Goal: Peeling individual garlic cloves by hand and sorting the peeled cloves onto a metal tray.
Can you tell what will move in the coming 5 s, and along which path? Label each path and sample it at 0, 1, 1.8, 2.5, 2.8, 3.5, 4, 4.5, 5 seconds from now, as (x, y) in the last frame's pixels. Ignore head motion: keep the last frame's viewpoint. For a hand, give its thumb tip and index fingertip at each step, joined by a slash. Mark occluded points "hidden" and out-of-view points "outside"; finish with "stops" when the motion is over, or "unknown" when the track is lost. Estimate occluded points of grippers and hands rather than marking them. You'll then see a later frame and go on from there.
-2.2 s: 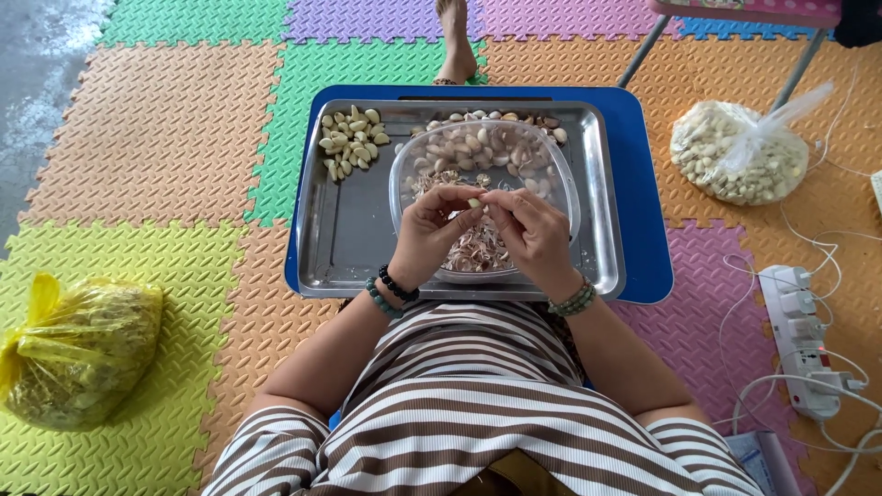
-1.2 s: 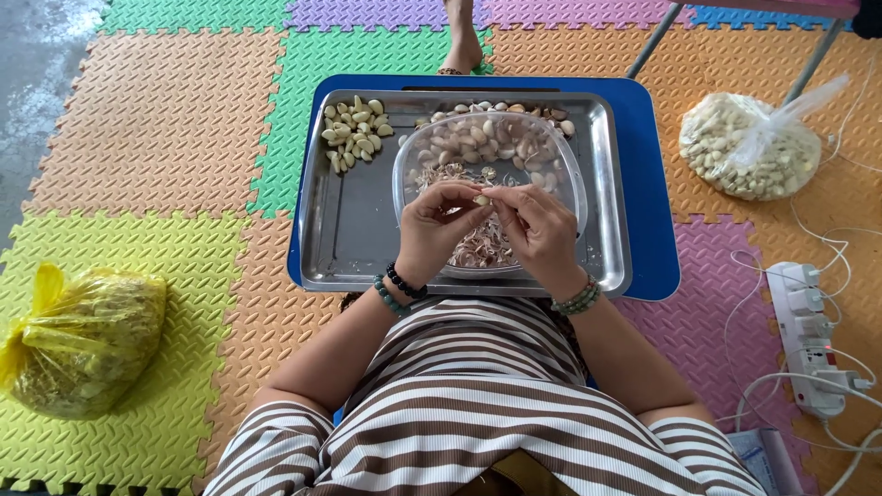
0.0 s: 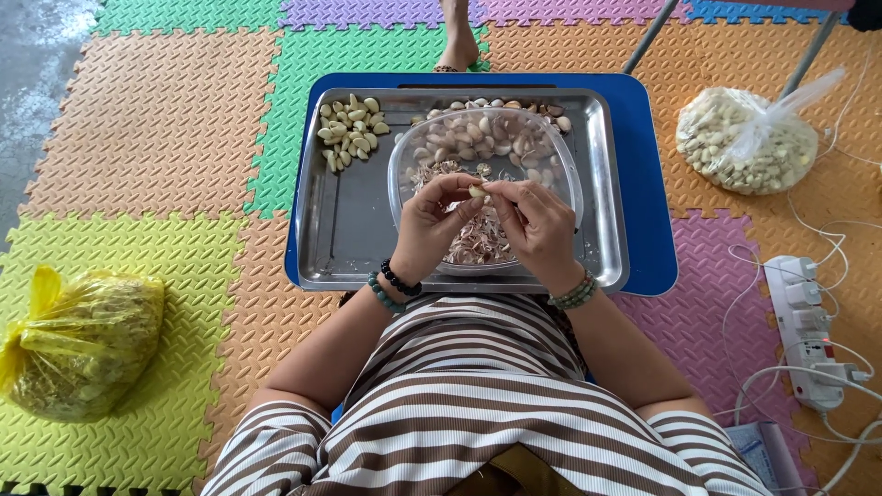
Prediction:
right hand: (492, 194)/(485, 186) (507, 183)/(496, 170) (500, 189)/(491, 181) (497, 190)/(489, 180) (499, 184)/(492, 179) (496, 189)/(491, 181) (494, 189)/(489, 184) (498, 189)/(491, 183) (513, 177)/(501, 171)

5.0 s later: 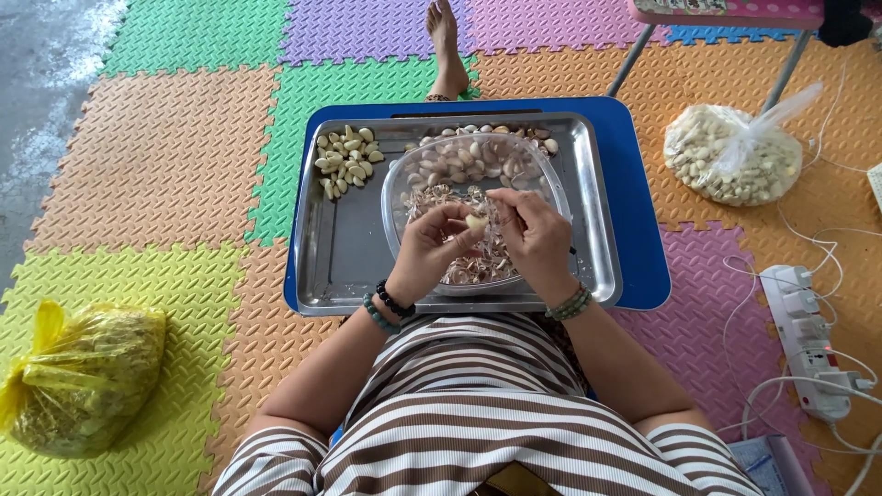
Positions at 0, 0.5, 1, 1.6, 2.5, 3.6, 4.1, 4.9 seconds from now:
plump garlic clove: (475, 220) (464, 207) (467, 209) (470, 211) (464, 209) (468, 215) (464, 209) (473, 216)
left hand: (480, 229)/(475, 214) (466, 217)/(467, 201) (470, 218)/(469, 201) (471, 219)/(467, 202) (471, 218)/(465, 197) (475, 221)/(466, 209) (469, 216)/(464, 201) (477, 222)/(466, 211)
right hand: (501, 200)/(489, 194) (487, 212)/(479, 196) (487, 207)/(478, 203) (503, 200)/(493, 194) (481, 214)/(474, 206) (500, 202)/(488, 196) (480, 215)/(473, 208) (490, 209)/(483, 206)

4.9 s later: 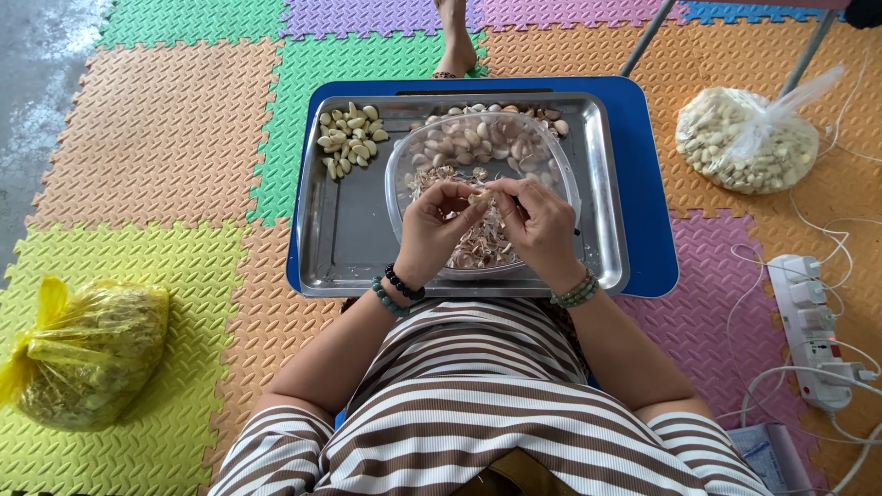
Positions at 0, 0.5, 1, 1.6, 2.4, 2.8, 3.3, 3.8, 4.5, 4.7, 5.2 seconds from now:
right hand: (497, 191)/(490, 188) (497, 195)/(493, 182) (506, 191)/(496, 184) (483, 200)/(476, 190) (498, 191)/(489, 185) (517, 178)/(504, 170) (491, 198)/(488, 191) (481, 202)/(480, 195) (487, 199)/(482, 192) stops

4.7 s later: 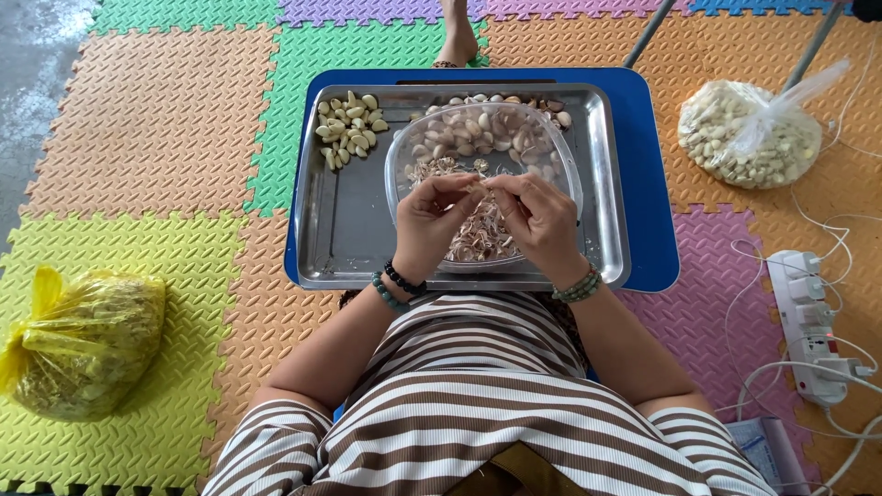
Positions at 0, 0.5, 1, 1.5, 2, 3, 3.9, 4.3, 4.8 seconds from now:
plump garlic clove: (475, 186) (471, 185) (474, 187) (466, 179) (466, 182) hidden hidden (344, 170) (344, 170)
small garlic clove: hidden hidden hidden hidden hidden hidden (431, 141) (496, 179) (483, 182)
small black-handled knife: (521, 207) (521, 206) (537, 196) (533, 198) (517, 208) (610, 176) (583, 147) (535, 178) (519, 202)
left hand: (480, 196)/(470, 180) (473, 191)/(469, 174) (478, 193)/(476, 174) (456, 182)/(463, 162) (462, 186)/(464, 165) (429, 164)/(433, 146) (419, 151)/(429, 134) (493, 191)/(491, 175) (478, 194)/(478, 176)
right hand: (497, 189)/(488, 182) (492, 190)/(487, 183) (519, 180)/(512, 172) (514, 182)/(516, 174) (488, 196)/(483, 185) (583, 186)/(587, 174) (545, 142)/(545, 137) (505, 166)/(502, 174) (494, 192)/(490, 180)

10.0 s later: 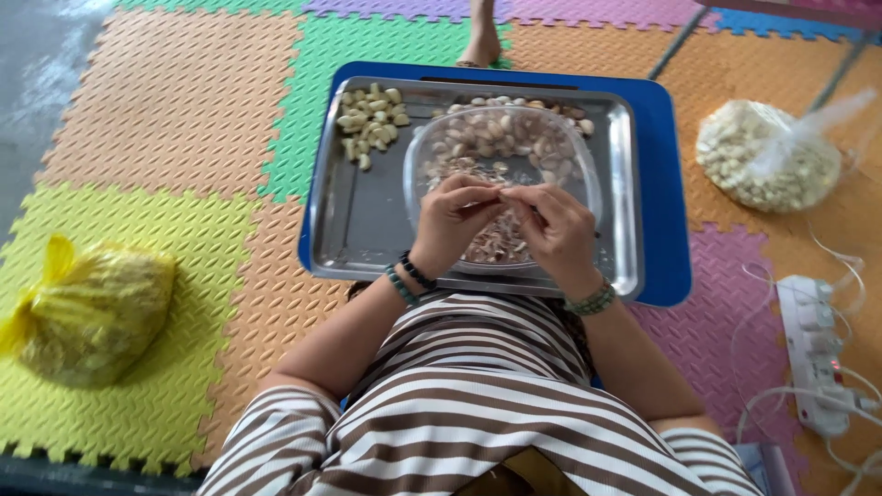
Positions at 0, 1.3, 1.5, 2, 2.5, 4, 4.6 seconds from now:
small black-handled knife: (539, 218) (538, 210) (540, 209) (539, 208) (543, 206) (541, 203) (549, 198)
right hand: (510, 194)/(503, 188) (509, 191)/(503, 182) (513, 190)/(505, 182) (512, 191)/(506, 180) (519, 186)/(511, 177) (517, 189)/(511, 180) (531, 180)/(524, 167)

